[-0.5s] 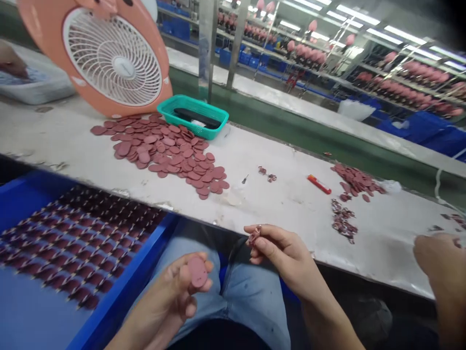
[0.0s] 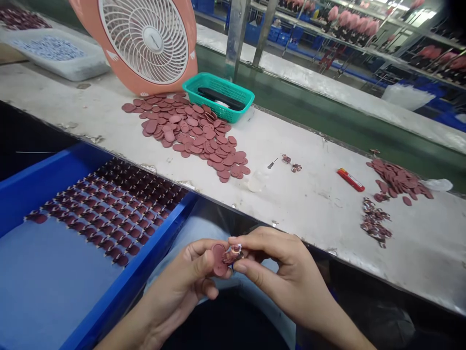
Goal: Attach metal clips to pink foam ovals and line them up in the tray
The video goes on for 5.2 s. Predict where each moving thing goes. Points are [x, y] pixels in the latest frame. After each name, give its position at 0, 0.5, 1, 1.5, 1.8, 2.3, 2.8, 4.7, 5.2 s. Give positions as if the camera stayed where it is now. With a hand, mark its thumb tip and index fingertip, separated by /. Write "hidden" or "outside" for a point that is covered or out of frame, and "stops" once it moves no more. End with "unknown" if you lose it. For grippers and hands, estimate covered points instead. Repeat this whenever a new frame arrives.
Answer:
pink foam oval: [219, 260] [220, 259] [220, 261] [222, 272] [226, 280] [222, 262] [219, 259] [24, 239] [38, 232]
metal clip: [233, 254] [229, 258] [228, 265] [225, 290] [229, 303] [225, 270] [221, 268] [11, 245] hidden
left hand: [218, 249]/[227, 258] [218, 248]/[226, 262] [219, 247]/[228, 259] [223, 273]/[228, 271] [227, 283]/[230, 280] [221, 256]/[226, 265] [220, 254]/[225, 260] [36, 237]/[25, 237] [45, 232]/[34, 229]
right hand: [235, 264]/[224, 250] [231, 268]/[224, 260] [232, 274]/[225, 270] [233, 299]/[223, 291] [236, 308]/[226, 300] [233, 294]/[225, 248] [228, 273]/[218, 271] unknown

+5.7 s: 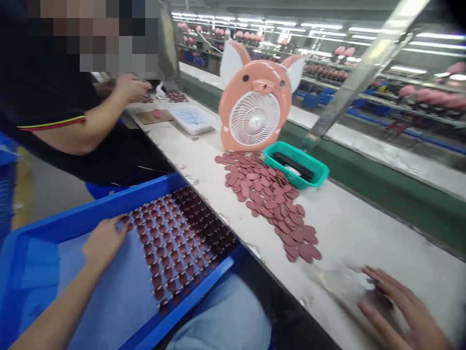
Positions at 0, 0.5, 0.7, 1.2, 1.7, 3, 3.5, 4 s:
clear squeeze glue bottle: [344, 285] [367, 298] outside outside outside outside outside outside
left hand: [132, 218]/[127, 213] [306, 323]/[315, 268] [284, 296]/[304, 294] outside/[307, 311] outside outside outside/[295, 349] outside/[302, 349]

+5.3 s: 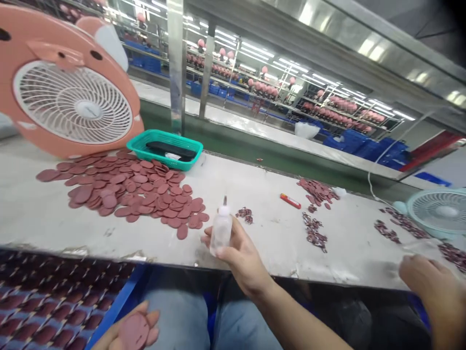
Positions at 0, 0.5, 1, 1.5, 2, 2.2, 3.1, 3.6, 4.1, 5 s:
pink foam oval: hidden hidden [172, 345] outside outside outside outside outside outside [142, 317]
metal clip: hidden hidden [244, 241] outside outside outside outside outside outside outside
right hand: [219, 243]/[216, 220] [247, 206]/[247, 200] [243, 243]/[240, 240] outside outside outside outside outside outside [147, 345]/[131, 338]

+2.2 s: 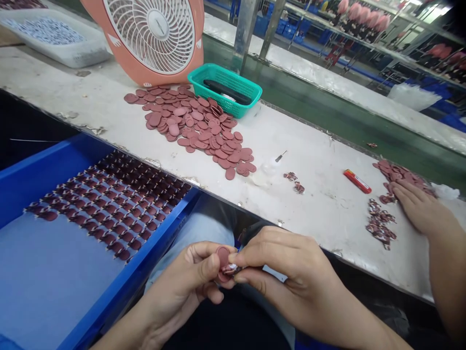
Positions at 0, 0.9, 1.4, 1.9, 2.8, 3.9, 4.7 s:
pink foam oval: [223, 262] [228, 277] [226, 266] [222, 261] [194, 219] [51, 224] [55, 221]
metal clip: [231, 268] [234, 302] [233, 281] [227, 273] [182, 236] [35, 228] hidden
left hand: [224, 253]/[232, 264] [231, 287]/[238, 283] [230, 258]/[235, 273] [224, 256]/[230, 270] [199, 232]/[192, 238] [47, 224]/[41, 219] [208, 196]/[209, 171]
right hand: [237, 274]/[230, 271] [243, 305]/[232, 299] [242, 287]/[227, 273] [233, 279]/[222, 279] [199, 237]/[189, 227] [223, 235]/[219, 232] [259, 182]/[270, 173]

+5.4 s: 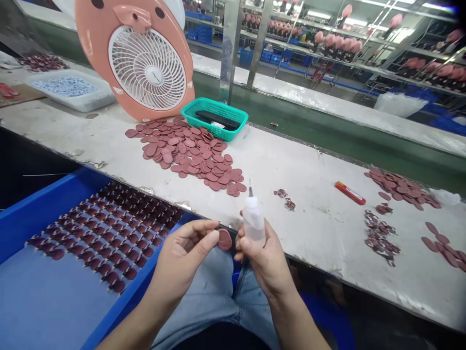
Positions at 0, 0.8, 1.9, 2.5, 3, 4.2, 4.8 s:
clear squeeze glue bottle: [254, 224] [296, 286] [278, 316] [277, 311] [274, 301] [242, 206] [242, 206]
pink foam oval: [224, 239] [199, 277] [196, 280] [195, 278] [196, 276] hidden [210, 271]
left hand: [219, 233]/[220, 227] [191, 281]/[204, 262] [193, 284]/[203, 265] [192, 281]/[202, 262] [193, 279]/[202, 260] unknown
right hand: [238, 240]/[244, 229] [327, 302]/[286, 264] [268, 337]/[268, 287] [280, 321]/[271, 279] [274, 305]/[268, 273] [260, 210]/[269, 190] [252, 255]/[247, 245]

